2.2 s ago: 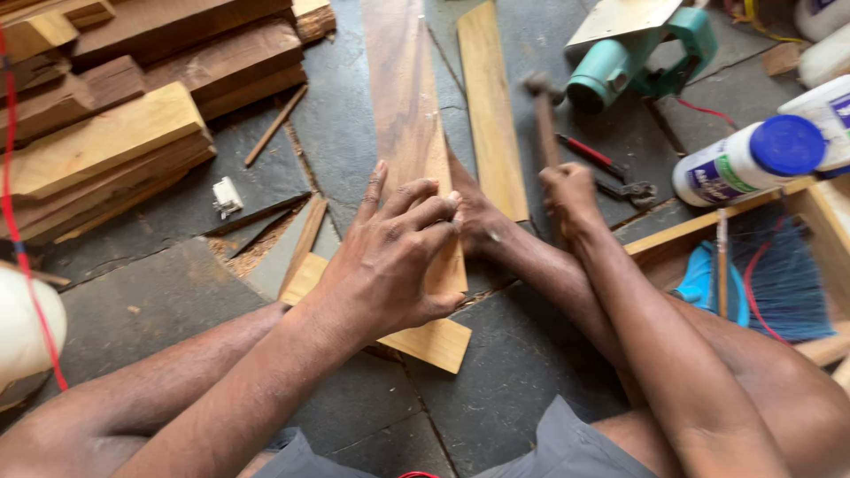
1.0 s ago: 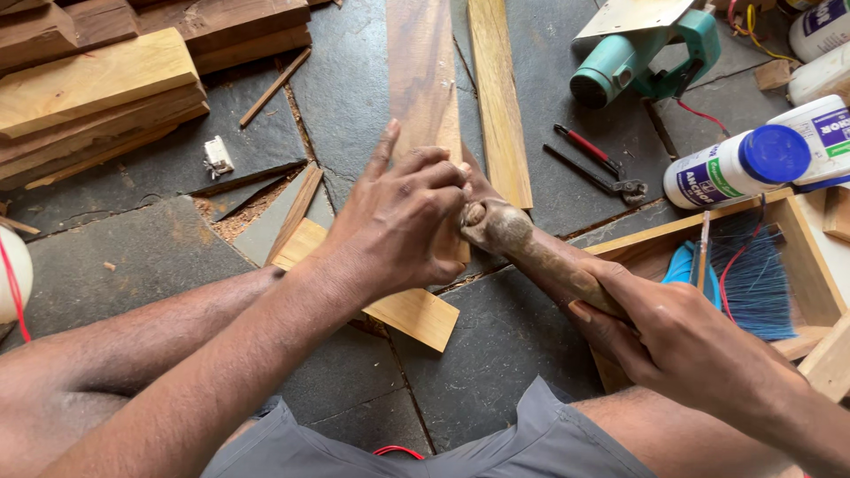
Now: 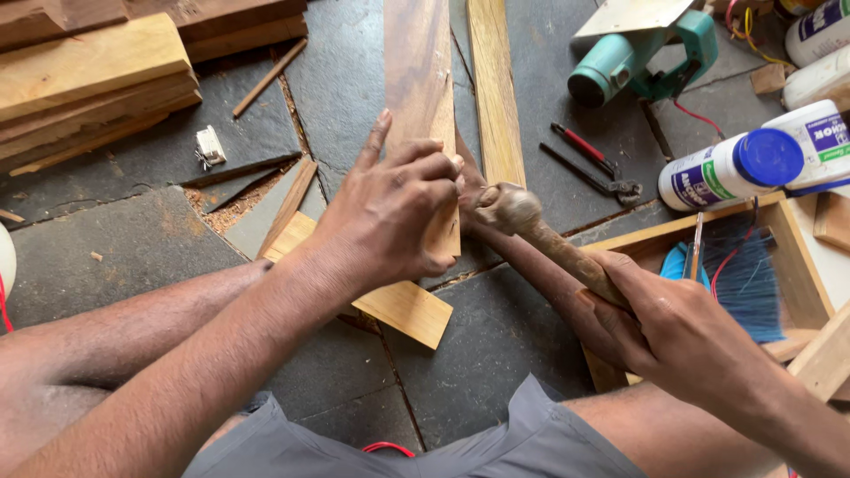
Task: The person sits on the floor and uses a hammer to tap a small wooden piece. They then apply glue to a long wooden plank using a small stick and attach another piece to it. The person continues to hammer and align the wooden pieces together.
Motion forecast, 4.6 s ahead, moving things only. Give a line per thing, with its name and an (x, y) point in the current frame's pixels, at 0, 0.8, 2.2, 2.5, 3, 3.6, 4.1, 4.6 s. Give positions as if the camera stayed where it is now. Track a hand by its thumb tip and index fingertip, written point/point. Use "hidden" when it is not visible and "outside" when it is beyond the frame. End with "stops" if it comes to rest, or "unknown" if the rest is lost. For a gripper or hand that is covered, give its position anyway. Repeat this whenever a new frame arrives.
ball-peen hammer with wooden handle: (568, 258) (609, 273) (596, 248) (558, 286) (523, 311) (513, 306) (523, 306) (515, 303)
left hand: (441, 256)/(451, 192) (449, 261)/(457, 182) (425, 257)/(464, 174) (427, 249)/(454, 169) (416, 248)/(438, 179) (424, 246)/(452, 191) (419, 242)/(453, 191) (431, 241)/(457, 198)
right hand: (595, 316)/(589, 261) (598, 319)/(594, 276) (580, 293)/(566, 265) (546, 307)/(529, 293) (506, 315)/(498, 308) (497, 316)/(489, 304) (506, 324)/(495, 303) (499, 323)/(492, 298)

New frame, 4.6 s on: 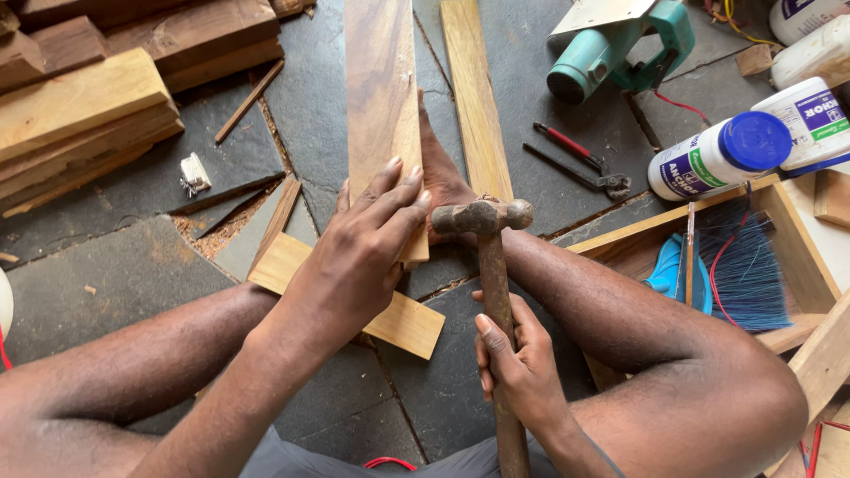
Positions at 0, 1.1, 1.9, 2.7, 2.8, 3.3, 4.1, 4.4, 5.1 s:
ball-peen hammer with wooden handle: (495, 300) (538, 304) (218, 248) (230, 225) (240, 219) (432, 268) (551, 349) (617, 369) (617, 369)
long two-tone plank with glued edge: (384, 109) (253, 181) (273, 173) (273, 179) (278, 190) (215, 175) (200, 191) (91, 170) outside
wide wood-grain board: (411, 143) (411, 143) (411, 143) (411, 143) (411, 143) (411, 143) (411, 143) (411, 143) (428, 85)
left hand: (403, 244)/(424, 200) (166, 240)/(187, 231) (206, 245)/(202, 246) (232, 277)/(196, 254) (229, 286)/(193, 265) (161, 246)/(121, 207) (109, 242)/(109, 247) (12, 267)/(12, 269) outside
right hand: (480, 321)/(474, 296) (511, 332)/(528, 304) (236, 258)/(235, 211) (243, 234)/(239, 187) (256, 230)/(252, 184) (432, 287)/(439, 244) (553, 364)/(554, 353) (400, 379)/(415, 291) (517, 137)/(547, 139)

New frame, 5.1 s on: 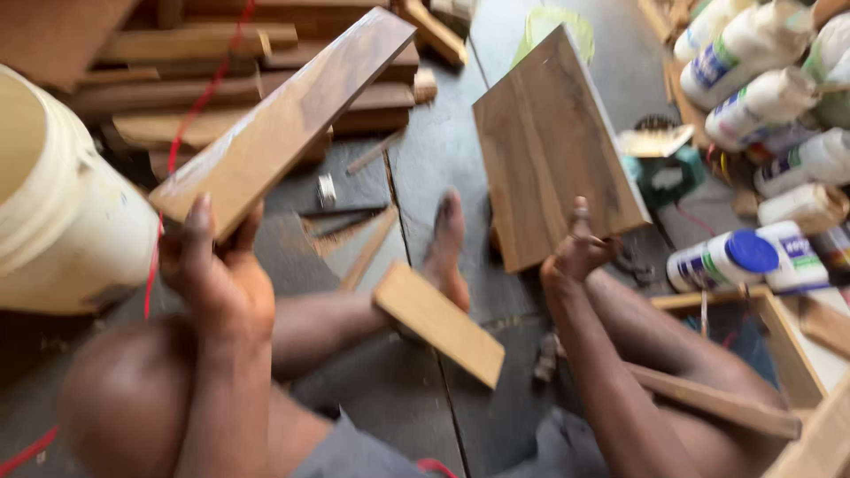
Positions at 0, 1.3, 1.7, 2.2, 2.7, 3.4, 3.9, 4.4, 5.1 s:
ball-peen hammer with wooden handle: (657, 384) (657, 384) (657, 384) (657, 384) (657, 384) (657, 384) (657, 384) (611, 374) (556, 285)
long two-tone plank with glued edge: (286, 119) (271, 81) (283, 77) (399, 110) (441, 167) (490, 221) (486, 208) (485, 211) (494, 209)
wide wood-grain board: (555, 153) (413, 12) (404, 99) stops
short yellow wooden block: (440, 324) hidden hidden (638, 382) (484, 267) (437, 253) stops
left hand: (200, 209)/(187, 191) (239, 184)/(244, 175) (240, 182)/(243, 169) (295, 218)/(295, 197) (368, 250)/(368, 235) (421, 263)/(409, 259) (421, 250)/(413, 255) (421, 249)/(426, 252) (431, 251)/(431, 253)
right hand: (584, 205)/(600, 213) (394, 86)/(427, 61) (432, 186)/(491, 169) (546, 160)/(546, 176) (491, 290)/(502, 263) (466, 297)/(464, 273) (473, 307)/(474, 279) (557, 305)/(556, 280) (548, 323)/(536, 321)

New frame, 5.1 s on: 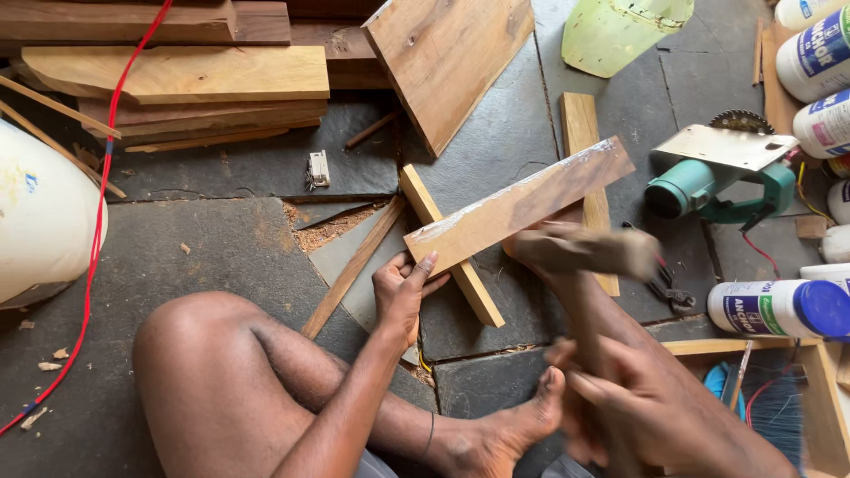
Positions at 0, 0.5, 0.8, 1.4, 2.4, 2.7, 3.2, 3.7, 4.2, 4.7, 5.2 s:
ball-peen hammer with wooden handle: (595, 339) (502, 256) (477, 281) (481, 263) (491, 258) (476, 270) (522, 265) (665, 282) (647, 283) (647, 305) (647, 305)
long two-tone plank with glued edge: (521, 206) (517, 203) (510, 197) (504, 194) (504, 184) (501, 188) (502, 184) (504, 187) (365, 125) (317, 124) (371, 177)
short yellow wooden block: (453, 250) (453, 250) (453, 250) (453, 250) (453, 250) (453, 250) (453, 250) (453, 250) (453, 250) (440, 245) (479, 320)
left hand: (433, 253)/(433, 251) (429, 253)/(430, 252) (427, 251)/(427, 250) (427, 247)/(426, 258) (427, 245)/(427, 249) (428, 244)/(425, 246) (430, 242)/(430, 244) (428, 244)/(427, 237) (304, 250)/(297, 228) (261, 258)/(253, 236) (287, 262)/(274, 246)
right hand: (577, 386)/(559, 370) (504, 295)/(504, 225) (489, 308)/(472, 243) (491, 297)/(479, 231) (487, 288)/(492, 230) (480, 295)/(474, 237) (512, 295)/(521, 233) (629, 293)/(637, 252) (630, 289)/(646, 250) (454, 297)/(465, 259) (538, 381)/(542, 342)

